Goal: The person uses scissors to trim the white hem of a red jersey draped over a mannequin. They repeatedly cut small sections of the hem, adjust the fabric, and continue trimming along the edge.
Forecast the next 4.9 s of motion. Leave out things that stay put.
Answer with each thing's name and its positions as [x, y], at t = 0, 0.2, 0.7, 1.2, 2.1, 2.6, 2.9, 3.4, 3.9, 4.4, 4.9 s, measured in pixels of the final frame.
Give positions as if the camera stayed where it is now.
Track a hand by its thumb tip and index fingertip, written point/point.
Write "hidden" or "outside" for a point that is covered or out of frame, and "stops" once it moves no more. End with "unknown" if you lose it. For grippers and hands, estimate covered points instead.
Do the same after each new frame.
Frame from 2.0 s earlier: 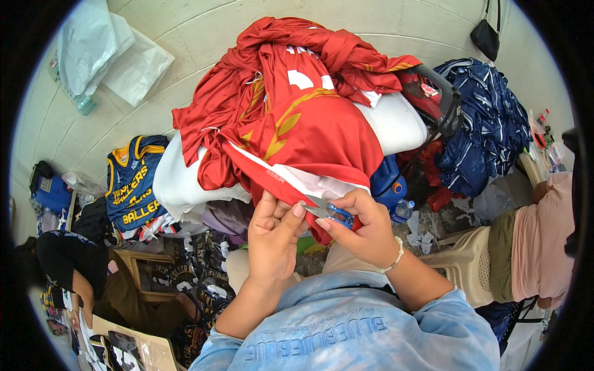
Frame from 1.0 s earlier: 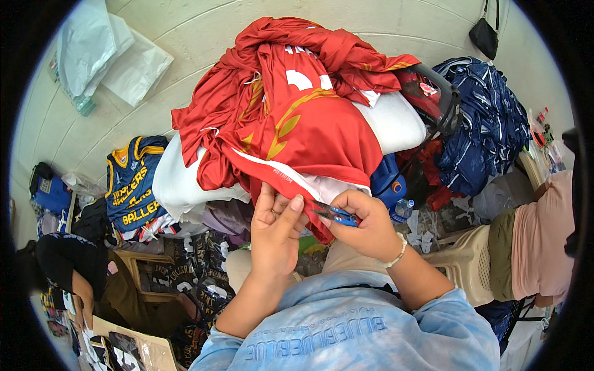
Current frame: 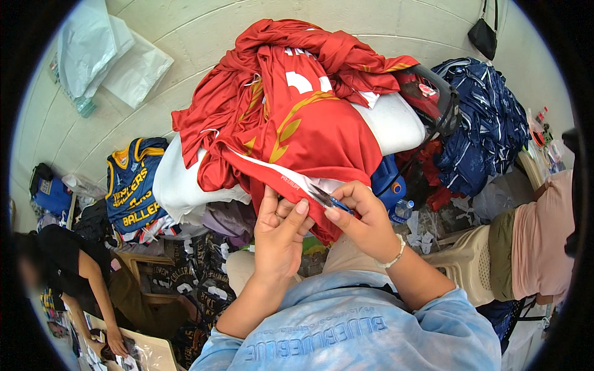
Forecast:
blue-handled thread snips: [332, 201] [335, 213] [345, 222] [343, 203] [330, 206] [336, 216] [342, 206] [333, 208] [334, 207] [338, 216] [332, 210]
left hand: [301, 203]/[283, 173] [298, 199]/[285, 172] [283, 191]/[273, 166] [290, 195]/[273, 164] [303, 202]/[279, 168] [301, 197]/[290, 170] [301, 196]/[283, 166] [302, 202]/[273, 169] [302, 203]/[280, 172] [295, 200]/[282, 175] [301, 202]/[284, 174]
right hand: [324, 217]/[334, 208] [325, 226]/[331, 216] [344, 230]/[344, 219] [334, 218]/[342, 200] [322, 216]/[331, 204] [333, 226]/[334, 213] [334, 219]/[342, 207] [328, 221]/[336, 208] [324, 219]/[336, 213] [331, 228]/[336, 212] [325, 224]/[334, 207]

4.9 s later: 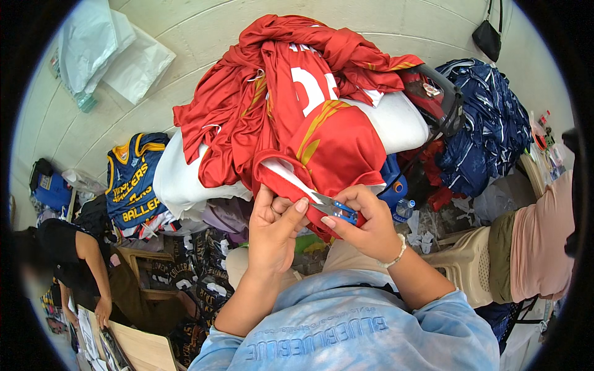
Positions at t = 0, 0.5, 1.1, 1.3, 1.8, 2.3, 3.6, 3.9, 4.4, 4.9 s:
blue-handled thread snips: [335, 209] [352, 193] [392, 134] [360, 142] [350, 185] [341, 219] [333, 221] [332, 217] [333, 215] [341, 209]
red jersey with white number and gold laurel: [314, 132] [314, 133] [307, 140] [304, 136] [302, 137] [310, 142] [314, 137] stops
left hand: [304, 200]/[287, 171] [299, 210]/[292, 178] [264, 201]/[268, 191] [300, 206]/[295, 188] [256, 168]/[273, 155] [276, 190]/[264, 155] [302, 208]/[277, 165] [301, 209]/[277, 165] [304, 209]/[279, 167] [299, 203]/[274, 165]
right hand: [328, 222]/[337, 205] [325, 202]/[333, 185] [367, 148]/[363, 141] [340, 161]/[334, 156] [323, 136]/[331, 130] [317, 230]/[322, 215] [323, 236]/[338, 213] [321, 234]/[336, 213] [323, 227]/[335, 215] [331, 222]/[341, 207]

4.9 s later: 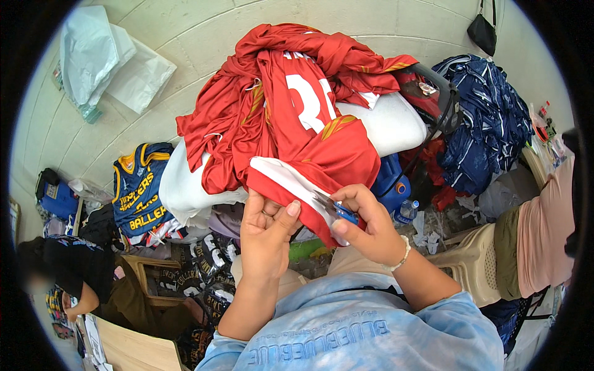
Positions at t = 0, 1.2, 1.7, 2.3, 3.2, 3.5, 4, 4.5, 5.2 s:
blue-handled thread snips: [338, 210] [333, 207] [339, 224] [333, 216] [336, 211] [345, 211] [343, 216] [336, 212] [342, 215]
left hand: [296, 205]/[272, 170] [306, 209]/[280, 171] [291, 205]/[274, 171] [300, 211]/[283, 175] [310, 216]/[291, 178] [297, 200]/[277, 167] [299, 203]/[281, 169] [308, 208]/[284, 169] [297, 202]/[282, 170]
right hand: [329, 223]/[339, 208] [323, 222]/[330, 213] [332, 236]/[342, 219] [325, 231]/[334, 211] [328, 225]/[338, 211] [330, 225]/[337, 214] [334, 231]/[345, 214] [327, 228]/[338, 211] [326, 228]/[333, 219]

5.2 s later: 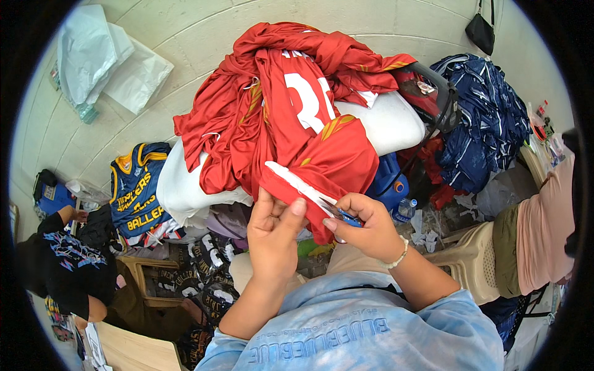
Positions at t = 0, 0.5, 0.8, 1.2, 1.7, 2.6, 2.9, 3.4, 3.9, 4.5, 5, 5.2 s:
left hand: [297, 202]/[281, 170] [295, 201]/[283, 170] [300, 203]/[287, 172] [301, 207]/[288, 176] [305, 208]/[290, 175] [290, 200]/[287, 175] [293, 202]/[289, 177] [295, 204]/[292, 178] stops
right hand: [326, 228]/[333, 219] [332, 231]/[343, 210] [329, 231]/[341, 210] [323, 228]/[337, 209] [325, 224]/[334, 210] [332, 230]/[344, 213] [328, 228]/[344, 213] [325, 227]/[345, 210] [327, 226]/[340, 208] [331, 233]/[347, 209] [337, 228]/[353, 208] [337, 228]/[354, 206]

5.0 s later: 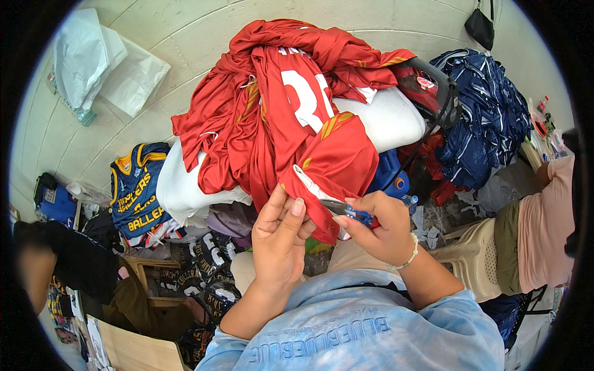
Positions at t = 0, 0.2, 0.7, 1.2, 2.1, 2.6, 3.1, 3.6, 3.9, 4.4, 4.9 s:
blue-handled thread snips: [349, 211] [348, 211] [331, 222] [363, 191] [342, 212] [363, 198] [382, 183] [374, 156] [420, 139] hidden hidden
red jersey with white number and gold laurel: [307, 135] [308, 135] [308, 135] [306, 134] [308, 134] [312, 135] [307, 145] [315, 138] [323, 136] [324, 120] [288, 117]
left hand: [294, 204]/[292, 178] [295, 204]/[292, 178] [302, 210]/[303, 184] [289, 200]/[292, 175] [291, 202]/[293, 176] [299, 218]/[307, 224] [279, 235]/[279, 235] [305, 257]/[305, 247] [302, 253]/[302, 245] [303, 250]/[302, 244] [290, 253]/[289, 248]
right hand: [336, 227]/[352, 207] [336, 228]/[354, 205] [331, 226]/[327, 205] [349, 196]/[353, 185] [334, 225]/[344, 204] [334, 211]/[337, 179] [364, 189]/[352, 189] [355, 161]/[375, 150] [409, 138]/[406, 134] [435, 149]/[432, 132] [353, 82]/[337, 75]

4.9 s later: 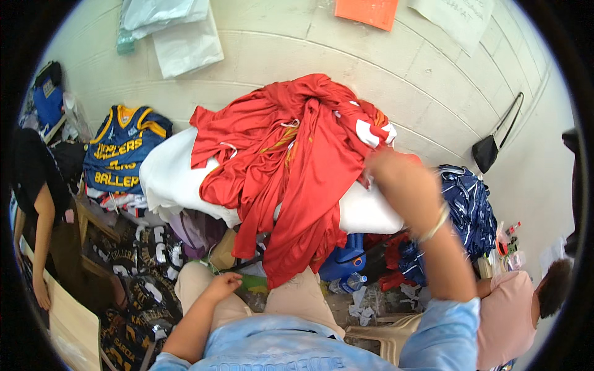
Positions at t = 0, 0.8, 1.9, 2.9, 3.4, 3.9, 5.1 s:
blue-handled thread snips: hidden [329, 289] [305, 296] [296, 288] [311, 279] [305, 278] [294, 287]
red jersey with white number and gold laurel: [316, 176] [314, 184] [310, 181] [306, 201] [305, 198] [308, 192] [305, 196]
left hand: [240, 284]/[239, 279] [258, 259]/[254, 258] [279, 312]/[277, 273] [276, 299]/[263, 274] [266, 295]/[265, 281] [256, 271]/[270, 276] [265, 280]/[265, 255]
right hand: [378, 176]/[371, 165] [309, 293]/[313, 272] [284, 299]/[293, 285] [279, 295]/[277, 287] [290, 280]/[287, 278] [292, 282]/[288, 265] [284, 294]/[297, 281]

